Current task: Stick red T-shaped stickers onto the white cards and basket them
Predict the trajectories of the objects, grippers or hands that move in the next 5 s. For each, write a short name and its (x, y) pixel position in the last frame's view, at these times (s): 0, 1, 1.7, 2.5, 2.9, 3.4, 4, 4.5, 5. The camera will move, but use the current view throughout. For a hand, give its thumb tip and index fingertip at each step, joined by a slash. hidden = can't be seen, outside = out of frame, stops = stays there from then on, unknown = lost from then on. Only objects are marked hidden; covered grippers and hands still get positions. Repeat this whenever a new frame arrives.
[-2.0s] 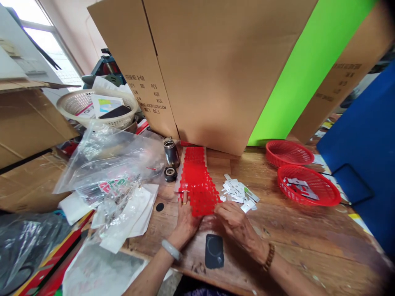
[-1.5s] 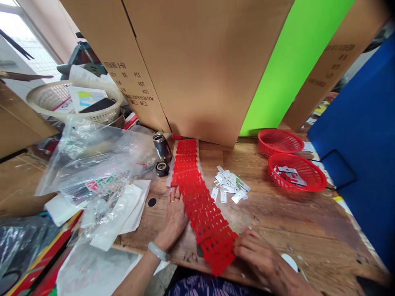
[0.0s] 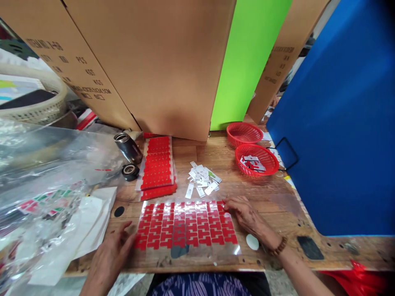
small white card: (210, 188) (212, 185) (203, 205) (215, 196) (216, 194) (217, 194) (216, 192) (217, 193) (211, 213)
red T-shaped sticker: hidden hidden hidden hidden hidden hidden hidden (230, 213) (220, 218)
left hand: (137, 230)/(133, 222) (183, 207)/(185, 202) (209, 204)/(206, 210) (221, 194)/(219, 196) (219, 195)/(219, 197) (220, 195)/(219, 197) (220, 192)/(219, 195) (221, 194)/(220, 196) (214, 224)/(215, 214)
right hand: (234, 207)/(225, 211) (218, 190)/(220, 191) (227, 207)/(223, 206) (228, 202)/(223, 203) (229, 204)/(225, 209) (230, 209)/(227, 214) (230, 199)/(227, 204) (235, 212)/(233, 215) (226, 217)/(228, 220)

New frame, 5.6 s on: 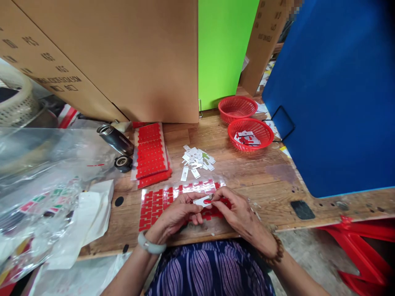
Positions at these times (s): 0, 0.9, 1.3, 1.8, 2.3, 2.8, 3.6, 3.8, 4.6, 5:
small white card: (202, 201) (203, 202) (202, 202) (202, 201) (201, 198) (200, 197) (200, 198) (201, 199) (206, 198) (244, 130)
red T-shaped sticker: (209, 201) (208, 202) (207, 202) (207, 201) (206, 199) (206, 197) (206, 200) (207, 201) (210, 196) (246, 136)
left hand: (206, 211)/(211, 198) (207, 211)/(211, 199) (205, 211)/(210, 197) (209, 207)/(211, 198) (210, 201)/(209, 201) (208, 199)/(207, 197) (209, 201)/(207, 199) (210, 201)/(208, 199) (205, 193)/(204, 198) (186, 174)/(185, 171)
right hand: (216, 201)/(215, 205) (214, 201)/(215, 205) (214, 201)/(214, 205) (214, 201)/(215, 205) (213, 200)/(213, 203) (213, 198)/(214, 202) (213, 197)/(211, 199) (213, 196)/(211, 198) (209, 194)/(213, 198) (249, 138)/(253, 132)

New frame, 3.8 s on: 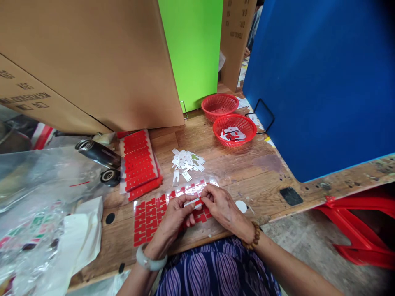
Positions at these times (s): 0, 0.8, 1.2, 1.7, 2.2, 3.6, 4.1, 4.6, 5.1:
small white card: (193, 202) (198, 200) (226, 128) hidden hidden hidden hidden hidden hidden
small white card: (176, 177) (176, 177) (176, 176) (175, 171) (193, 185) (202, 182) (194, 199) (196, 201) (196, 201)
red T-shaped sticker: (199, 203) (202, 198) (228, 133) hidden hidden hidden hidden hidden hidden
red T-shaped sticker: hidden hidden hidden hidden hidden (217, 194) (202, 198) stops
left hand: (201, 203)/(200, 201) (196, 195)/(197, 200) (177, 178)/(175, 176) (175, 177)/(175, 174) (200, 187)/(194, 182) (208, 183)/(205, 180) (200, 205)/(198, 193) stops
right hand: (205, 197)/(203, 200) (200, 196)/(205, 200) (230, 135)/(235, 128) (219, 187)/(216, 188) (220, 186)/(217, 189) (222, 192)/(223, 194) (208, 194)/(210, 197) (209, 197)/(209, 200) (208, 197)/(208, 200)

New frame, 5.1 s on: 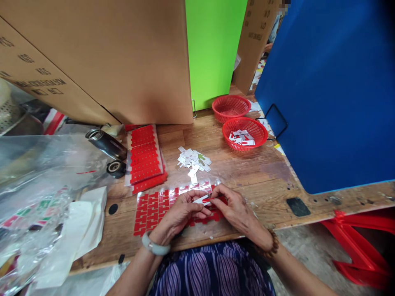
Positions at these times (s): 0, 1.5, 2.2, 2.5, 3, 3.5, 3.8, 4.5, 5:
clear sheet of red T-shaped stickers: (179, 210) (179, 210) (179, 210) (179, 210) (179, 210) (179, 210) (179, 210) (183, 219) (186, 216)
small white card: (193, 172) (193, 172) (193, 172) (193, 172) (193, 170) (192, 168) (203, 185) (211, 195) (215, 184)
left hand: (206, 208)/(206, 195) (209, 202)/(205, 199) (207, 202)/(203, 199) (210, 198)/(206, 198) (194, 171)/(191, 171) (195, 173)/(192, 171) (209, 187)/(202, 181) (217, 194)/(213, 195) (220, 183)/(218, 184)
right hand: (214, 198)/(214, 202) (213, 198)/(211, 200) (218, 189)/(216, 183) (208, 195)/(212, 200) (245, 149)/(249, 145) (228, 204)/(223, 202) (229, 201)/(227, 206) (231, 193)/(229, 197) (233, 190)/(231, 196)

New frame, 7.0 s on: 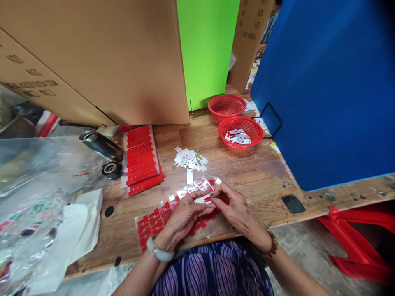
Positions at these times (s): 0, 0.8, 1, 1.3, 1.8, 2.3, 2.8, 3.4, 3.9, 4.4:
small white card: (189, 177) (189, 177) (189, 177) (189, 177) (189, 177) (189, 177) (189, 177) (190, 174) (199, 183) (216, 191)
left hand: (209, 207)/(206, 193) (210, 205)/(206, 193) (209, 202)/(205, 193) (209, 200)/(204, 192) (208, 202)/(204, 193) (209, 201)/(205, 194) (209, 199)/(205, 194) (190, 178)/(187, 176) (204, 184)/(203, 181) (216, 193)/(216, 191)
right hand: (214, 198)/(214, 199) (214, 198)/(213, 199) (213, 198)/(213, 199) (212, 199)/(213, 202) (213, 196)/(212, 198) (213, 197)/(212, 197) (208, 195)/(210, 198) (235, 169)/(234, 165) (233, 201)/(230, 203) (234, 200)/(232, 202)

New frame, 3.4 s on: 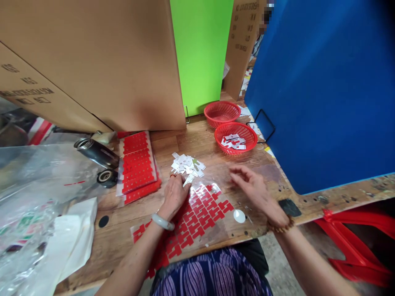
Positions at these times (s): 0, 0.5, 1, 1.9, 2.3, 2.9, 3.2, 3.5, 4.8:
small white card: (188, 180) (196, 190) (213, 197) (216, 196) (218, 196) (209, 207) (206, 210) stops
red T-shaped sticker: (227, 206) (227, 206) (226, 206) (227, 209) (228, 217) (214, 208) stops
left hand: (188, 184)/(185, 183) (202, 190)/(200, 188) (214, 199)/(213, 197) (223, 199)/(220, 193) (223, 198)/(220, 193) (214, 216)/(211, 201) (213, 217)/(211, 204) (213, 217)/(211, 203) (214, 211)/(209, 205)
right hand: (232, 175)/(230, 170) (231, 207)/(228, 209) (232, 206)/(230, 208) (231, 208)/(229, 210) (236, 217)/(235, 224) (221, 205)/(222, 208) (218, 207)/(217, 211) stops

